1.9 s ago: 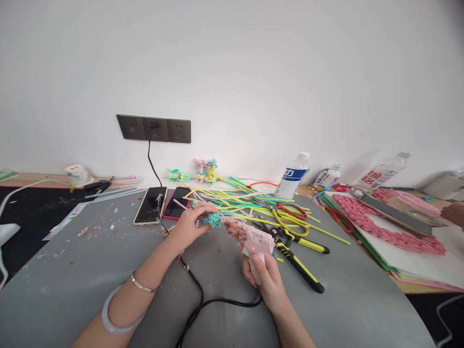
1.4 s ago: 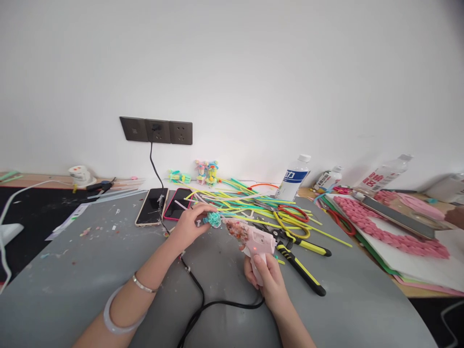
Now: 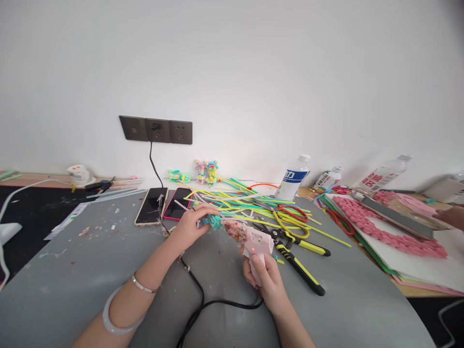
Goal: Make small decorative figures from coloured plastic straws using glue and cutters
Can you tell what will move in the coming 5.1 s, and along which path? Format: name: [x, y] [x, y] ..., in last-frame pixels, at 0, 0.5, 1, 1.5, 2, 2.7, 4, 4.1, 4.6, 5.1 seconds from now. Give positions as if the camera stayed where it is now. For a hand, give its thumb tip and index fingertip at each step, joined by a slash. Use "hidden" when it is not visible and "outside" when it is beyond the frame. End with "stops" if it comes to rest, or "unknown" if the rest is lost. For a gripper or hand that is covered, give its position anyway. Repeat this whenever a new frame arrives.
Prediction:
pink hot glue gun: [253, 240] [262, 241] [261, 242] [255, 241] [256, 241] [257, 240] [92, 217] [77, 221] [106, 238] [111, 240]
left hand: [207, 223]/[220, 217] [211, 223]/[218, 215] [217, 231]/[220, 221] [216, 224]/[216, 214] [216, 224]/[217, 215] [215, 223]/[217, 215] [217, 224]/[217, 215] stops
right hand: [252, 253]/[240, 264] [260, 253]/[255, 278] [259, 256]/[256, 285] [254, 255]/[254, 281] [252, 254]/[254, 280] [253, 254]/[253, 279] [109, 247]/[130, 196] [94, 246]/[103, 200] [113, 266]/[114, 226] [115, 316]/[129, 295]

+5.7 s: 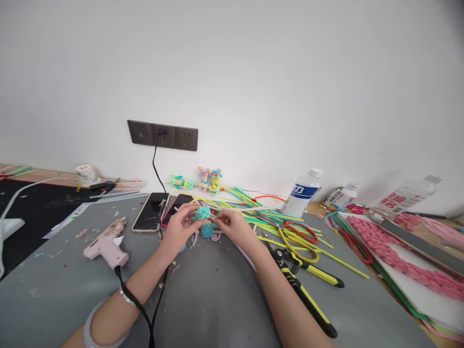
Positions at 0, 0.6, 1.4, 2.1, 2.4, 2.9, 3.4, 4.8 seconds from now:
teal straw bundle: [204, 213] [210, 220] [216, 249] stops
blue straw spiral: [207, 231] [216, 225] [229, 216] [227, 218] [228, 217] [222, 217] [201, 219] [203, 221]
left hand: [204, 220]/[202, 211] [211, 229]/[211, 221] [214, 261]/[218, 243] [215, 262]/[220, 242] [218, 265]/[220, 235] [212, 227]/[212, 221] [206, 219]/[206, 223] [206, 221]/[200, 223]
right hand: [215, 219]/[219, 225] [213, 224]/[212, 225] [229, 212]/[228, 212] [228, 215]/[227, 214] [230, 212]/[230, 214] [223, 210]/[228, 215] [203, 215]/[204, 220] [204, 225]/[213, 234]

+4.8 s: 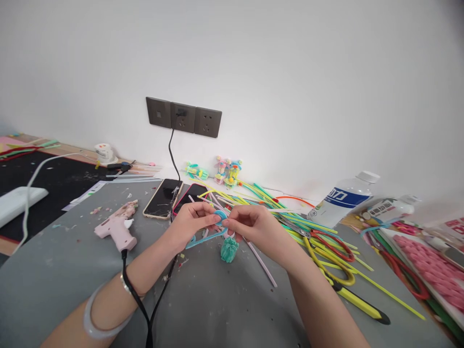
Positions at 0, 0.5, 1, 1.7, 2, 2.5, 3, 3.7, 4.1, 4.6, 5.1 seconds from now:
blue straw spiral: [220, 217] [222, 217] [219, 224] [221, 227] [218, 222] [215, 217] [218, 215] [218, 232] [215, 219] [214, 214] [247, 210]
left hand: [223, 217]/[215, 218] [221, 213]/[218, 218] [223, 213]/[216, 221] [225, 226]/[218, 226] [222, 215]/[209, 221] [219, 207]/[212, 216] [216, 204]/[216, 220] [227, 220]/[213, 233] [222, 207]/[211, 222] [218, 207]/[211, 221] [233, 271]/[237, 224]
right hand: [221, 221]/[231, 233] [220, 222]/[231, 227] [218, 221]/[227, 228] [220, 229]/[231, 239] [227, 212]/[230, 224] [213, 220]/[221, 226] [221, 217]/[227, 225] [221, 230]/[227, 236] [215, 226]/[221, 231] [213, 216]/[221, 224] [251, 215]/[255, 218]

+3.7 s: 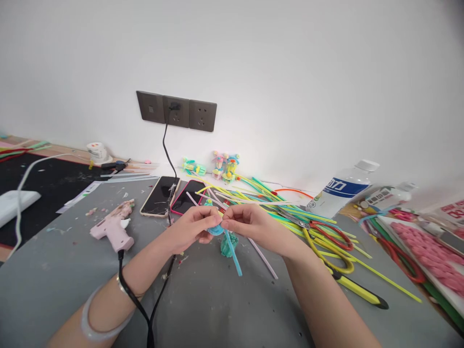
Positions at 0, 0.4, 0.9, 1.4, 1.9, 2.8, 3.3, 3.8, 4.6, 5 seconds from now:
teal straw bundle: [228, 246] [228, 246] [228, 246] [228, 246] [231, 234] [209, 200] [211, 198] [212, 205] [226, 241] [226, 243]
blue straw spiral: [216, 228] [213, 215] [212, 210] [245, 204] [242, 203] [213, 213] [210, 209] [226, 198] [239, 197] [226, 211]
left hand: [225, 216]/[211, 229] [220, 203]/[210, 218] [216, 203]/[209, 218] [233, 267]/[236, 219] [227, 241]/[235, 229] [209, 208]/[215, 195] [210, 209]/[215, 195] [218, 212]/[218, 202] [229, 261]/[231, 230] [225, 217]/[227, 213]
right hand: [219, 226]/[226, 232] [213, 222]/[220, 227] [211, 212]/[219, 220] [250, 210]/[254, 213] [247, 209]/[252, 214] [214, 216]/[221, 227] [216, 214]/[222, 225] [231, 205]/[234, 215] [248, 197]/[251, 206] [236, 211]/[239, 219]

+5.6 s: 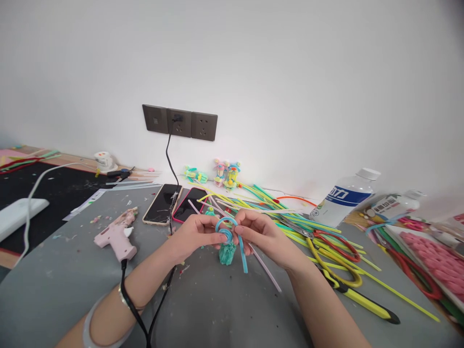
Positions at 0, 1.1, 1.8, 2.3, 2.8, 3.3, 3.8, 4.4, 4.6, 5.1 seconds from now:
blue straw spiral: [225, 232] [218, 221] [226, 235] [232, 222] [229, 221] [228, 224] [233, 248] [226, 234] stops
left hand: [230, 237]/[230, 235] [218, 215]/[212, 218] [228, 231]/[223, 231] [228, 226]/[224, 226] [226, 226]/[222, 229] [228, 228]/[222, 231] [231, 246]/[223, 252] [226, 231]/[220, 239] [225, 230]/[218, 239] [227, 230]/[223, 235]
right hand: [234, 227]/[237, 233] [230, 235]/[233, 238] [226, 236]/[231, 236] [235, 222]/[238, 226] [232, 222]/[235, 228] [228, 225]/[236, 233] [232, 225]/[228, 226] [231, 224]/[235, 233] [229, 225]/[233, 232] [227, 227]/[234, 233]

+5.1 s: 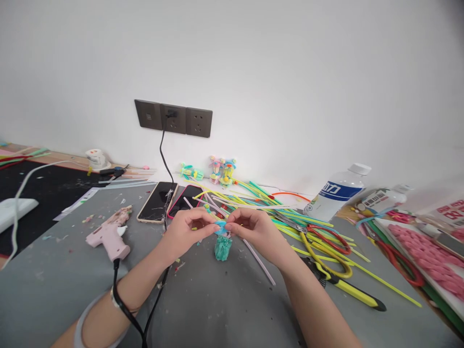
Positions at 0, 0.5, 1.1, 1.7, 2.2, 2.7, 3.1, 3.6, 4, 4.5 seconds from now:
teal straw bundle: [223, 248] [224, 247] [221, 233] [220, 227] [224, 245] [225, 235] [225, 235] [225, 232] stops
blue straw spiral: [220, 227] [232, 221] [239, 223] [234, 221] [233, 220] [220, 223] [221, 229] [211, 217] [214, 221] [213, 220]
left hand: [222, 226]/[218, 232] [229, 253]/[225, 226] [215, 237]/[228, 228] [218, 234]/[226, 221] [217, 253]/[230, 238] [221, 225]/[220, 222] [226, 233]/[218, 238] [214, 214]/[210, 220] [219, 218]/[215, 223] [219, 218]/[214, 222]
right hand: [222, 224]/[229, 229] [237, 218]/[239, 225] [243, 221]/[245, 227] [238, 220]/[243, 227] [237, 218]/[242, 226] [224, 222]/[229, 229] [227, 216]/[229, 222] [222, 222]/[228, 215] [215, 225]/[214, 221] [225, 217]/[239, 235]

